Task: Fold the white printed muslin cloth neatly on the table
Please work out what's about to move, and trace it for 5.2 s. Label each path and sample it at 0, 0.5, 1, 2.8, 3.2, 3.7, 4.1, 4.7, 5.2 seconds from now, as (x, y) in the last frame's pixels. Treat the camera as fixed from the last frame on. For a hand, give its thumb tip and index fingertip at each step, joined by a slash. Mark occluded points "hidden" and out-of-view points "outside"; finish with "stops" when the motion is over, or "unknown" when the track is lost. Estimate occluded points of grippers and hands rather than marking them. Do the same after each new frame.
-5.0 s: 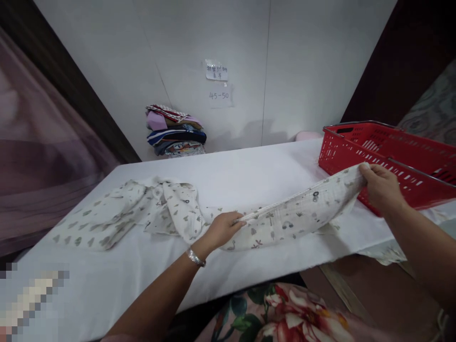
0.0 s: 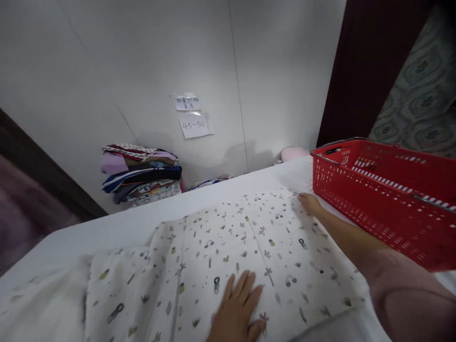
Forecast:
white printed muslin cloth: (210, 266) (207, 265) (198, 274) (236, 282) (225, 289) (187, 329) (166, 314) outside outside
right hand: (299, 197)/(298, 198) (289, 185)/(289, 186) (263, 197)/(262, 191) unknown

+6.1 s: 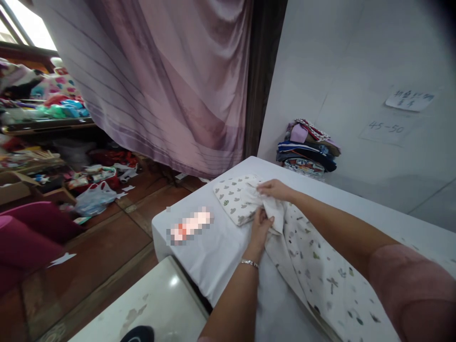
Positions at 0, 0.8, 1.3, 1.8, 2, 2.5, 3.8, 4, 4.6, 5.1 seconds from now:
white printed muslin cloth: (321, 266) (324, 263) (320, 261) (317, 260) (314, 262) (314, 247) (332, 245) (333, 251) (322, 253) (381, 262)
left hand: (276, 219)/(266, 206) (272, 229)/(278, 231) (278, 220)/(276, 215) (262, 214)/(265, 211) (256, 213)/(263, 210) (243, 209)/(251, 206) (241, 209)/(244, 206) (242, 209)/(245, 206) (243, 209)/(245, 206) (255, 219)/(253, 213)
right hand: (261, 190)/(259, 191) (287, 202)/(284, 200) (273, 193)/(273, 193) (274, 192)/(273, 192) (271, 196)/(273, 194) (292, 171)/(290, 169) unknown

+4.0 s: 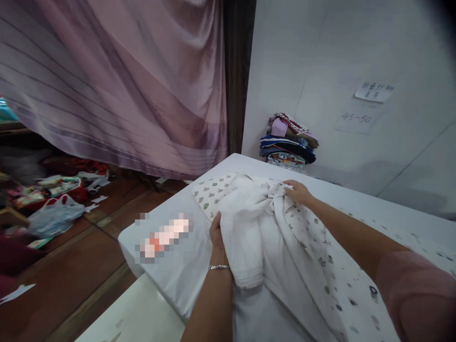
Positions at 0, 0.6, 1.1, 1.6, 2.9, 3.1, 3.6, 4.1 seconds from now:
white printed muslin cloth: (313, 245) (304, 248) (355, 253) (369, 294) (387, 326) (385, 329) (388, 340) outside
left hand: (221, 213)/(224, 209) (222, 213)/(225, 209) (234, 223)/(233, 216) (225, 268)/(227, 251) outside/(259, 306) outside/(260, 319) outside/(257, 314) outside/(254, 327)
right hand: (287, 189)/(283, 185) (282, 185)/(279, 187) (281, 223)/(271, 218) (279, 271)/(266, 257) (266, 326)/(246, 293) (259, 330)/(237, 301) (255, 336)/(235, 301) (255, 337)/(235, 302)

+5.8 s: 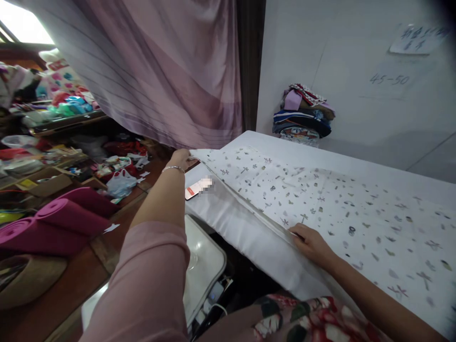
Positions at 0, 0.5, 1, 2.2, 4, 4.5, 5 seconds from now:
white printed muslin cloth: (328, 204) (323, 204) (317, 202) (311, 200) (321, 199) (311, 203) (297, 186)
left hand: (190, 147)/(191, 149) (189, 157)/(190, 157) (189, 159)/(187, 160) (183, 172)/(183, 165) (179, 169)/(180, 163) (183, 172)/(187, 162) (239, 206)/(247, 200)
right hand: (294, 235)/(287, 237) (271, 222)/(268, 222) (249, 220)/(248, 223) (250, 206)/(245, 205) (255, 216)/(243, 208) (251, 226)/(238, 223) unknown

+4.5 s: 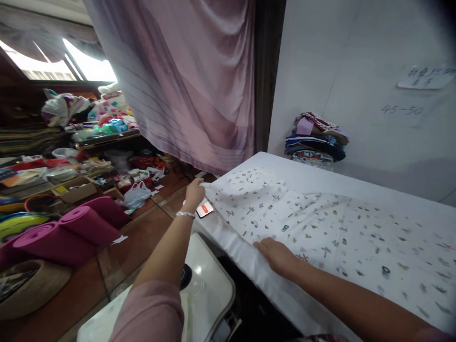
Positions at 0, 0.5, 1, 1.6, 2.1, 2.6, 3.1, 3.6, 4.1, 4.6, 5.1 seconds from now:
white printed muslin cloth: (335, 233) (317, 212) (289, 227) (298, 225) (335, 247) (349, 262) (346, 252) (330, 240) (295, 218) (285, 216) (273, 215)
left hand: (203, 190)/(206, 181) (255, 228)/(263, 223) (254, 228)/(263, 225) (250, 228)/(259, 218) (213, 240)/(211, 226) (207, 239)/(205, 225) (199, 216)/(199, 204) (194, 204)/(198, 196) (194, 184)/(198, 179) (205, 183)/(199, 179) (219, 184)/(221, 179)

